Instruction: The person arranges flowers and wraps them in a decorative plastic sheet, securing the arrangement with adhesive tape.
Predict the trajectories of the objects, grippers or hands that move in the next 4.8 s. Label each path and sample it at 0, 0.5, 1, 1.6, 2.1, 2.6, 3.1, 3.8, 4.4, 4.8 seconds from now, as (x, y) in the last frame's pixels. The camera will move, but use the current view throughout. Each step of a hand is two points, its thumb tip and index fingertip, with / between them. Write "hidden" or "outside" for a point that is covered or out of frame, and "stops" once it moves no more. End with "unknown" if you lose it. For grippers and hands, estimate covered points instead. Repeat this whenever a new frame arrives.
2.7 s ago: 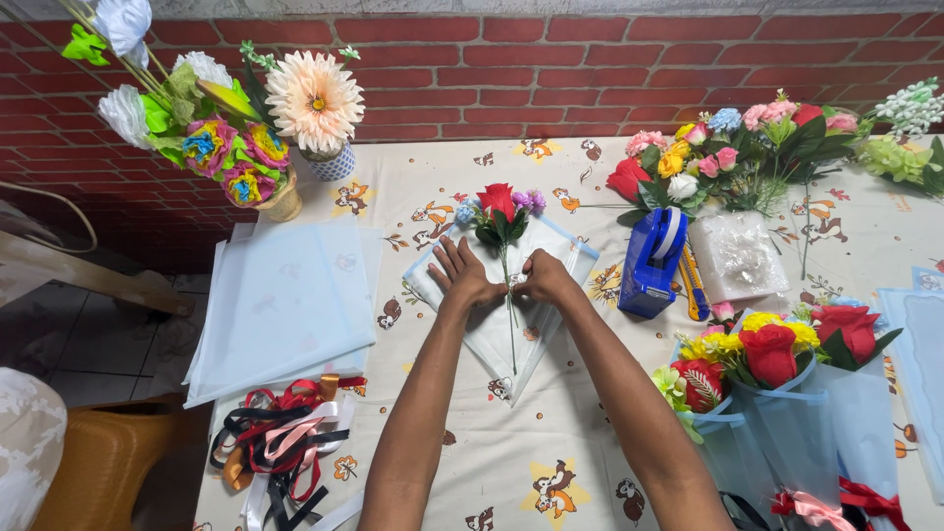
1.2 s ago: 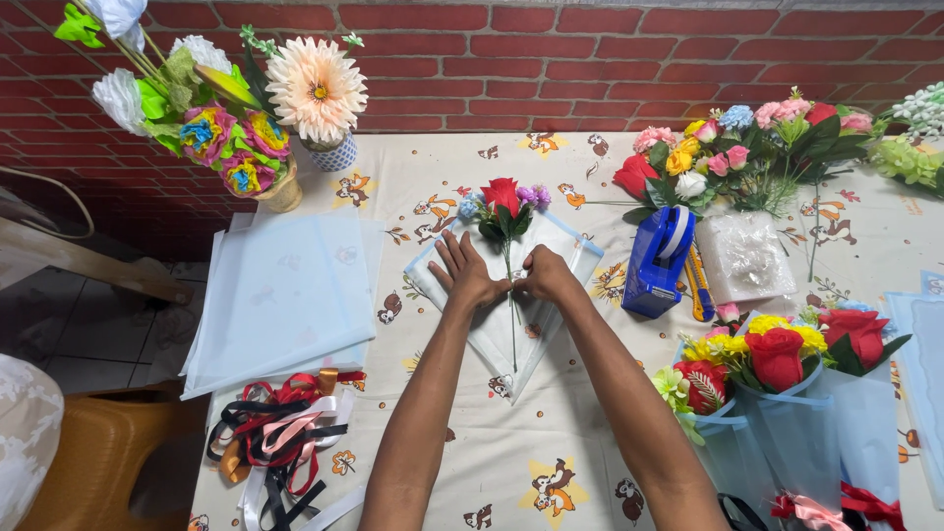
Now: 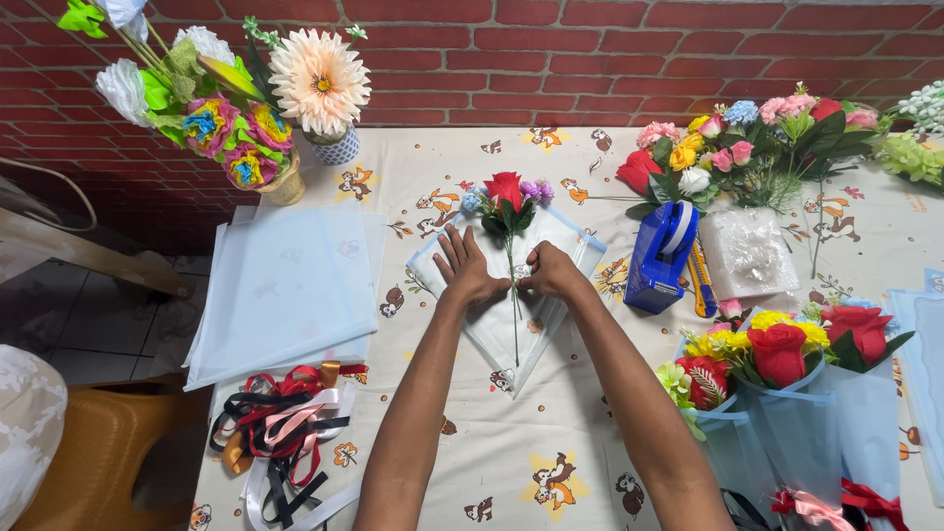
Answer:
translucent blue-edged wrapping sheet: (509, 305) (509, 305) (509, 305) (509, 305) (509, 305) (509, 305) (509, 305) (509, 305) (502, 280) (503, 286)
left hand: (513, 284)/(466, 228) (516, 287)/(467, 230) (511, 280)/(468, 228) (510, 279)/(467, 228) (513, 280)/(466, 228) (510, 281)/(465, 228) (512, 285)/(467, 228) (499, 267)/(468, 227) (508, 279)/(513, 262) (526, 381)/(527, 369)
right hand: (520, 285)/(532, 266) (518, 286)/(533, 265) (513, 283)/(532, 265) (519, 281)/(531, 265) (518, 283)/(531, 265) (519, 284)/(530, 266) (519, 286)/(530, 266) (539, 271)/(542, 265) (589, 273)/(569, 257) (583, 282)/(570, 276)

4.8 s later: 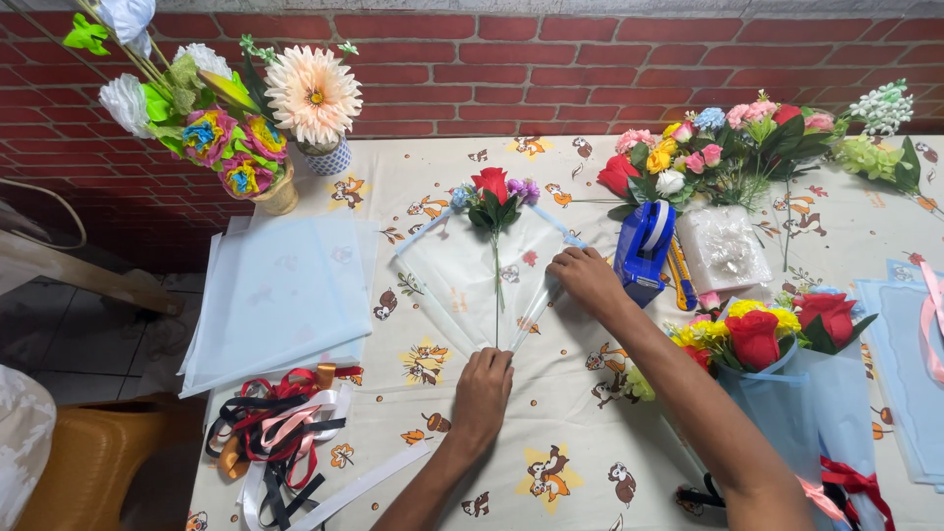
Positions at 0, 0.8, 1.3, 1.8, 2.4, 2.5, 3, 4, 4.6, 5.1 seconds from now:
left hand: (512, 370)/(513, 358) (496, 375)/(499, 367) (495, 374)/(495, 363) (491, 369)/(492, 362) (490, 370)/(491, 366) (491, 370)/(488, 368) (493, 368)/(480, 371) (498, 384)/(513, 338) (513, 375)/(511, 344) (507, 345)/(513, 340)
right hand: (565, 277)/(552, 271) (570, 270)/(557, 268) (571, 262)/(560, 260) (564, 245)/(560, 250) (550, 228)/(544, 225) (547, 228)/(542, 224) (543, 230)/(534, 224) stops

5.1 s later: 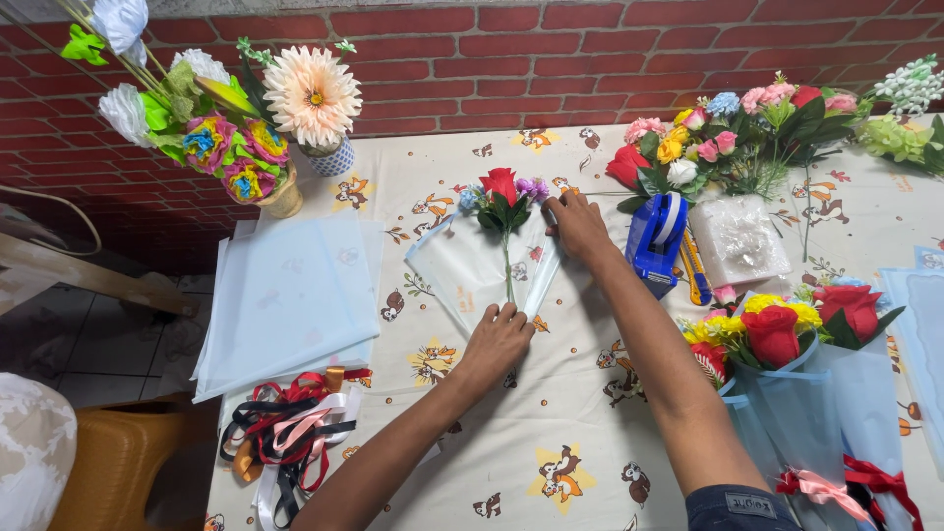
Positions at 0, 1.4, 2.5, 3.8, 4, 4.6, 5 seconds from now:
piece of clear adhesive tape: hidden hidden hidden (671, 304) (661, 296) (541, 271) (542, 273)
left hand: (517, 341)/(523, 336) (525, 361)/(538, 289) (526, 359)/(540, 287) unknown
right hand: (546, 224)/(547, 211) (587, 192)/(594, 199) (665, 264)/(668, 268) (668, 305)/(670, 304) (655, 304)/(652, 298) (541, 278)/(541, 275) (543, 279)/(544, 276)

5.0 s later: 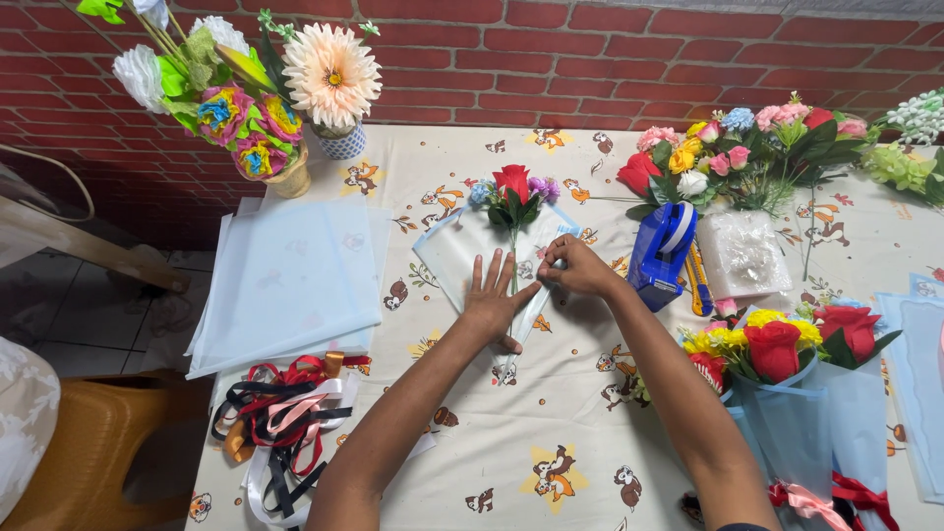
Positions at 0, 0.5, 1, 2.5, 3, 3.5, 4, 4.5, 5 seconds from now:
right hand: (542, 274)/(544, 271) (540, 279)/(542, 273) (539, 278)/(539, 261) (531, 263)/(551, 248) (551, 276)/(549, 276) (551, 295)/(544, 289) stops

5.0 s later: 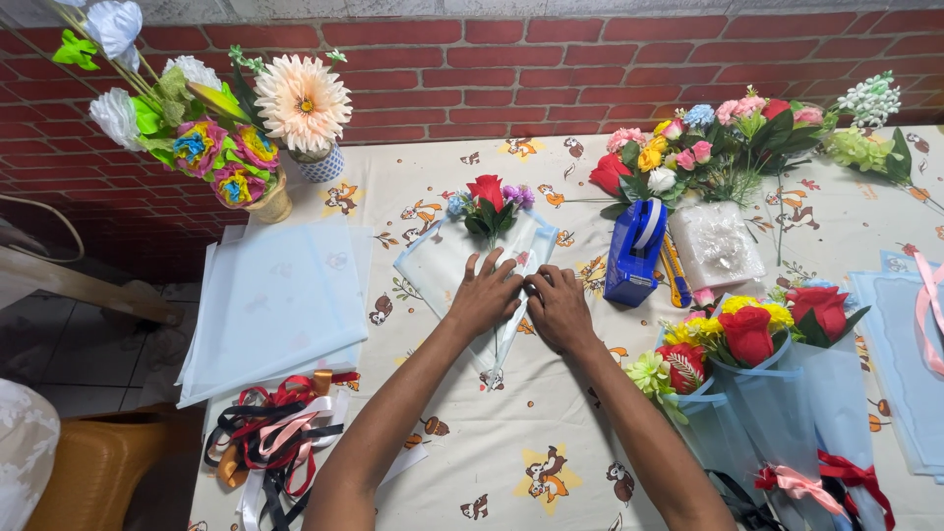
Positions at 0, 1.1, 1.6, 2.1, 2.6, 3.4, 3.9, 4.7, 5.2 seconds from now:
left hand: (517, 301)/(516, 281) (518, 300)/(510, 270) (522, 293)/(513, 266) (485, 379)/(486, 368) (488, 379)/(487, 375) (493, 372)/(488, 370) stops
right hand: (533, 292)/(526, 285) (535, 295)/(525, 281) (536, 292)/(525, 278) (526, 306)/(526, 304) (494, 380)/(491, 370) (488, 373)/(490, 369) stops

